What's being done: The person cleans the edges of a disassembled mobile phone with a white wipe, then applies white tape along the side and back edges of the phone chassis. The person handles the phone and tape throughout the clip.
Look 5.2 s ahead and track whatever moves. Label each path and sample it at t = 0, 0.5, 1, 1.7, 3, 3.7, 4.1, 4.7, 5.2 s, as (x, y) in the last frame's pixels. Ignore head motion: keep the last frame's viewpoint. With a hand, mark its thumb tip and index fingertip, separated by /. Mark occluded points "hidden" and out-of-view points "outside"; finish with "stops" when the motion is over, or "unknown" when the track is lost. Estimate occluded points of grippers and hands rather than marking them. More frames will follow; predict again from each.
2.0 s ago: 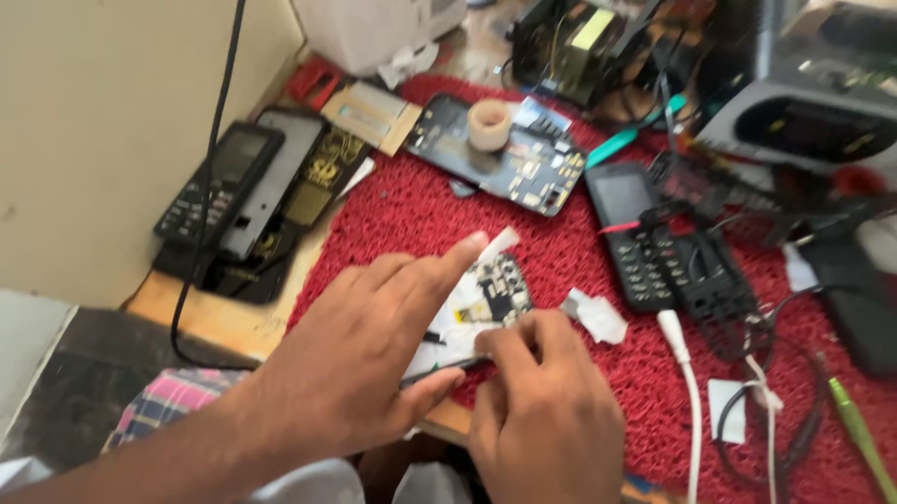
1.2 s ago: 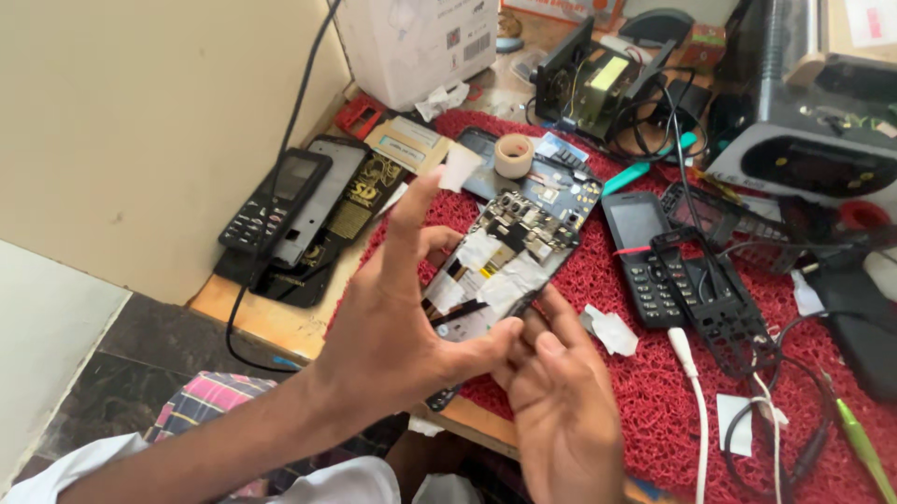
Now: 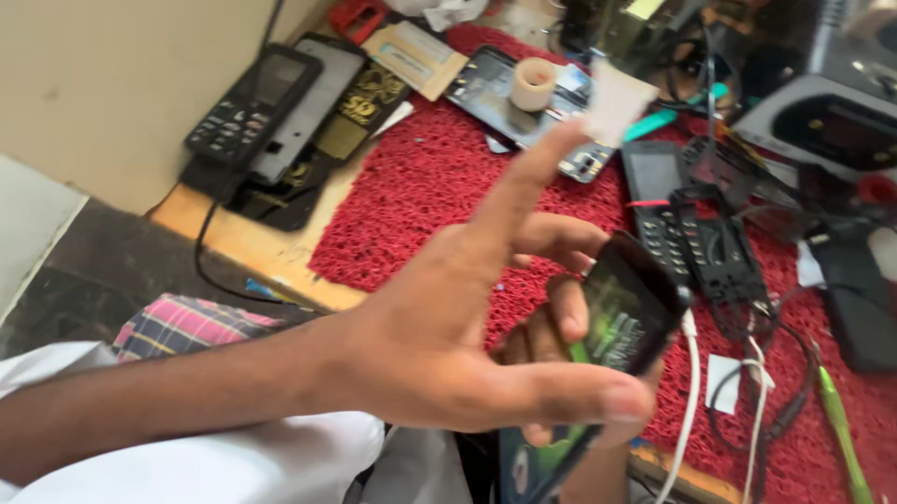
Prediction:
disassembled smartphone: (596, 357) (616, 356) (610, 365) (602, 379) (546, 336) (540, 338) (533, 338) (678, 413) (664, 403)
piece of white tape: (615, 101) (635, 116) (626, 123) (571, 158) (555, 164) (532, 164) (520, 162) (564, 182) (568, 249)
left hand: (621, 410)/(568, 137) (679, 422)/(591, 143) (642, 427)/(585, 145) (514, 338)/(523, 176) (532, 352)/(514, 148) (516, 348)/(490, 146) (505, 342)/(483, 147) (514, 356)/(522, 191) (502, 349)/(531, 238)
right hand: (659, 332)/(583, 338) (692, 356)/(600, 359) (709, 366)/(604, 361) (694, 331)/(594, 343) (617, 331)/(559, 300) (601, 325)/(547, 290) (595, 327)/(546, 295) (650, 377)/(654, 365) (648, 363)/(637, 357)

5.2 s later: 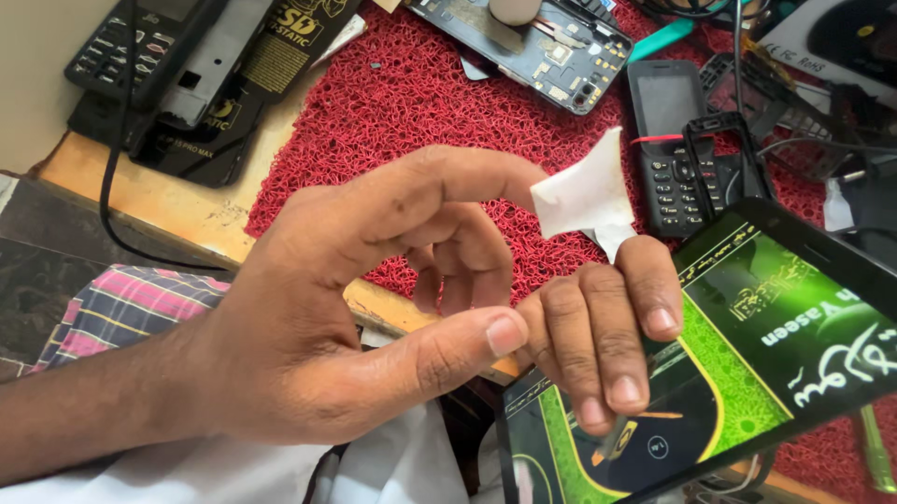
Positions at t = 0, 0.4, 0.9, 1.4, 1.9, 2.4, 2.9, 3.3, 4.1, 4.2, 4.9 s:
disassembled smartphone: (694, 378) (634, 371) (684, 356) (696, 352) (648, 263) (649, 267) (419, 285) (423, 274) (427, 279) (429, 282) (448, 293)
piece of white tape: (584, 192) (447, 242) (514, 300) (505, 381) (483, 344) (420, 146) (360, 66) (409, 140) (387, 148) (389, 156) (426, 242)
left hand: (497, 327)/(533, 177) (438, 299)/(444, 223) (473, 351)/(469, 289) (523, 434)/(461, 394) (521, 395)/(462, 361) (376, 158)/(402, 169) (380, 321)/(319, 57) (371, 331)/(366, 115) (376, 329)/(351, 128) (379, 331)/(359, 138) (395, 339)/(418, 212)
right hand: (672, 328)/(661, 324) (697, 357)/(604, 332) (673, 312)/(643, 266) (726, 294)/(673, 232) (698, 283)/(675, 242) (723, 246)/(654, 190) (438, 218)/(438, 184) (401, 344)/(448, 229) (374, 347)/(439, 223) (378, 354)/(444, 225) (438, 384)/(490, 247)

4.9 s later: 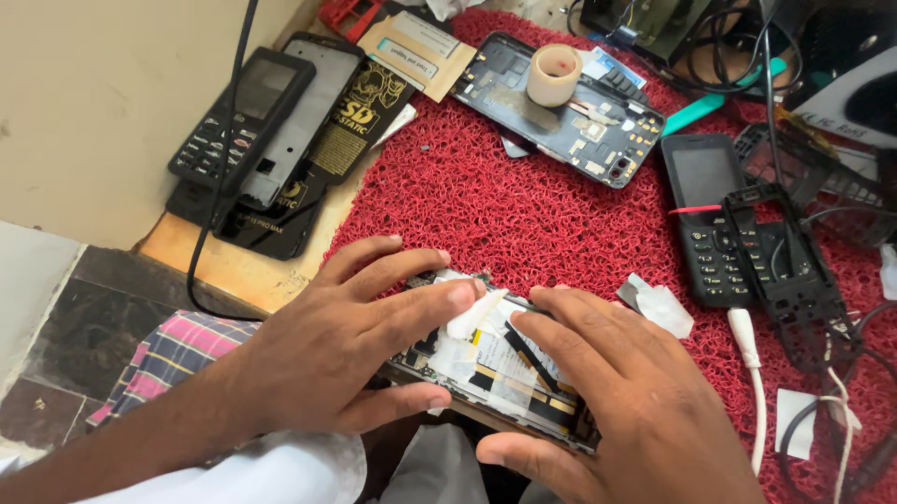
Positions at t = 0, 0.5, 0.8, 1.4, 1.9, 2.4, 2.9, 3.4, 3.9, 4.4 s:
disassembled smartphone: (493, 361) (497, 363) (501, 358) (507, 360) (506, 359) (517, 359) (496, 364) (512, 362) (500, 354) (509, 354)
piece of white tape: (472, 312) (449, 283) (458, 298) (482, 317) (482, 317) (487, 318) (496, 324) (615, 312) (551, 300) (483, 277)
left hand: (443, 405)/(466, 286) (443, 407)/(446, 264) (442, 403)/(451, 273) (449, 406)/(473, 295) (449, 406)/(473, 297) (451, 406)/(474, 301) (451, 410)/(481, 308) (449, 406)/(479, 302) (457, 405)/(464, 324) (458, 403)/(471, 342)
right hand: (485, 453)/(533, 316) (505, 452)/(541, 322) (522, 446)/(553, 322) (532, 456)/(560, 329) (535, 444)/(558, 327) (572, 366)/(599, 300) (510, 333)/(525, 286) (620, 317)/(635, 306) (563, 307)/(568, 292) (486, 269)/(528, 278)

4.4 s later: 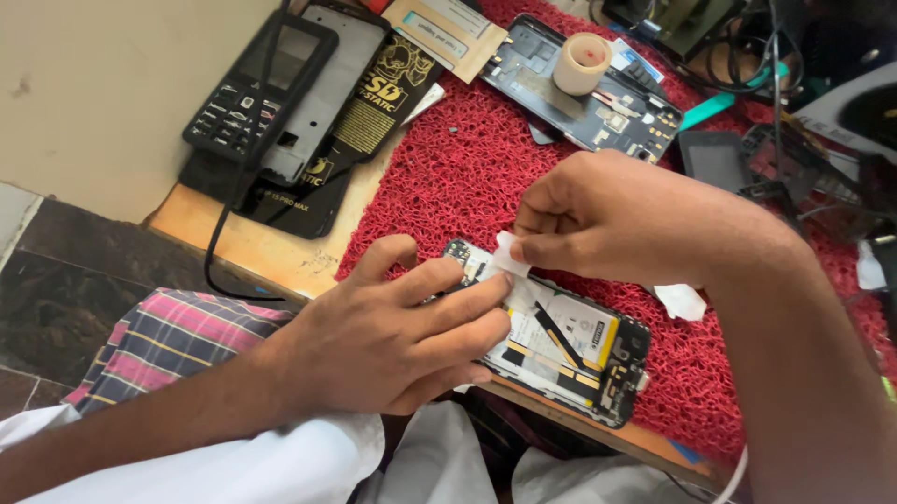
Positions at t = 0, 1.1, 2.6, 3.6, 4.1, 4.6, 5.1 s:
left hand: (485, 379)/(500, 322) (487, 380)/(497, 317) (483, 379)/(478, 328) (486, 380)/(478, 321) (487, 382)/(489, 307) (485, 377)/(498, 301) (487, 371)/(513, 317)
right hand: (510, 252)/(547, 262) (514, 250)/(536, 262) (506, 268)/(529, 269) (511, 281)/(535, 269) (507, 276)/(552, 265) (509, 257)/(539, 266) (513, 262)/(541, 266)

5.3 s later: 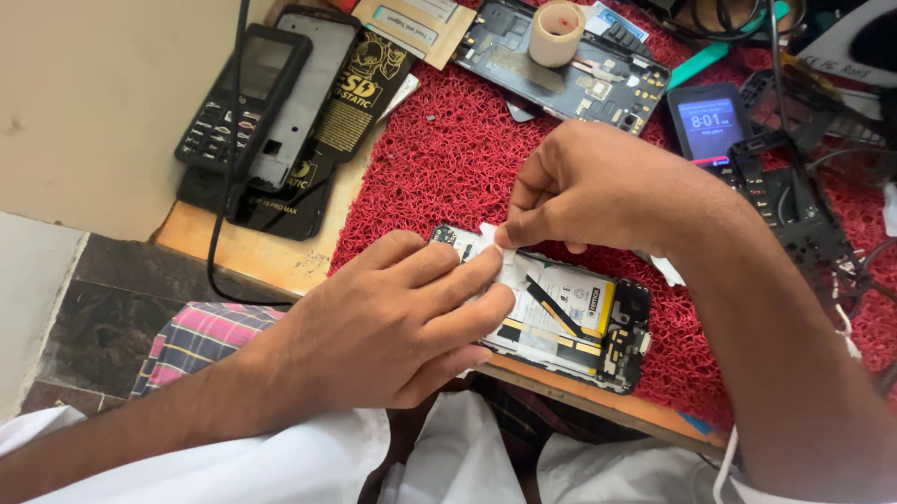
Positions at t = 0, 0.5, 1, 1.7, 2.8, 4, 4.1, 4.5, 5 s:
disassembled smartphone: (533, 308) (532, 301) (554, 249) (590, 280) (574, 336) (560, 319) (562, 315) (576, 303) (571, 300)
piece of white tape: (492, 241) (499, 244) (503, 209) (559, 247) (534, 342) (539, 321) (539, 320) (537, 295) (539, 295)
left hand: (480, 356)/(496, 293) (486, 357)/(475, 182) (518, 240)/(524, 206) (559, 276)/(557, 136) (502, 350)/(556, 258) (533, 331)/(514, 280) (531, 328)/(512, 280) (539, 311)/(515, 267) (524, 305)/(520, 234)
right hand: (497, 239)/(532, 244) (538, 378)/(587, 249) (576, 310)/(604, 196) (608, 316)/(666, 214) (569, 390)/(554, 369) (564, 349)/(580, 323) (563, 337)/(580, 317) (577, 306)/(626, 251) (582, 299)/(618, 244)

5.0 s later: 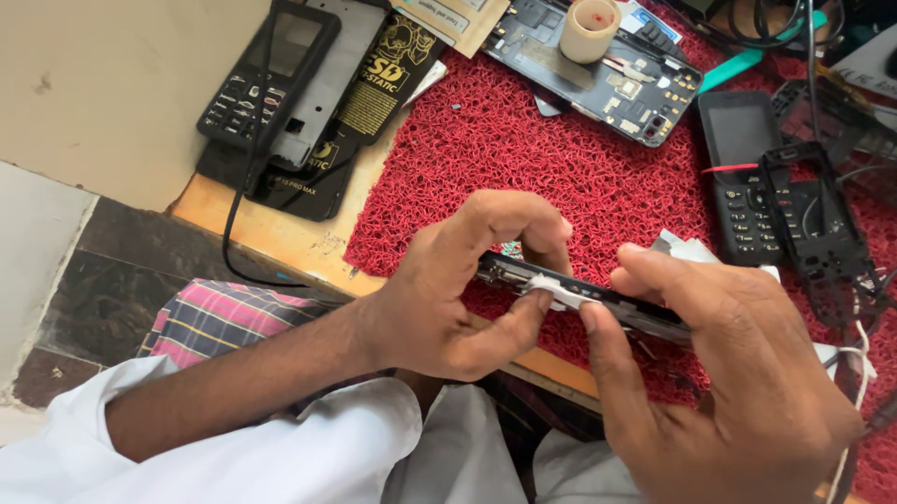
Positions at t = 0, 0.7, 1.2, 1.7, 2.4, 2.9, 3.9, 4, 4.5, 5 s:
disassembled smartphone: (589, 298) (587, 302) (583, 305) (578, 305) (572, 310) (601, 320) (592, 308) (598, 304) (585, 304) (595, 310)
left hand: (539, 301)/(541, 229) (547, 303)/(526, 247) (545, 307)/(524, 255) (548, 310)/(523, 258) (555, 319)/(538, 275) (548, 319)/(540, 278) (546, 309)/(535, 249) (549, 309)/(534, 249) (553, 310)/(543, 253) (556, 316)/(546, 252)
right hand: (599, 298)/(642, 245) (580, 314)/(610, 261) (577, 324)/(605, 278) (561, 316)/(592, 277) (566, 309)/(592, 292) (579, 305)/(587, 285) (590, 326)/(604, 290) (588, 332)/(591, 303) (584, 318)/(596, 288) (583, 313)/(593, 292)

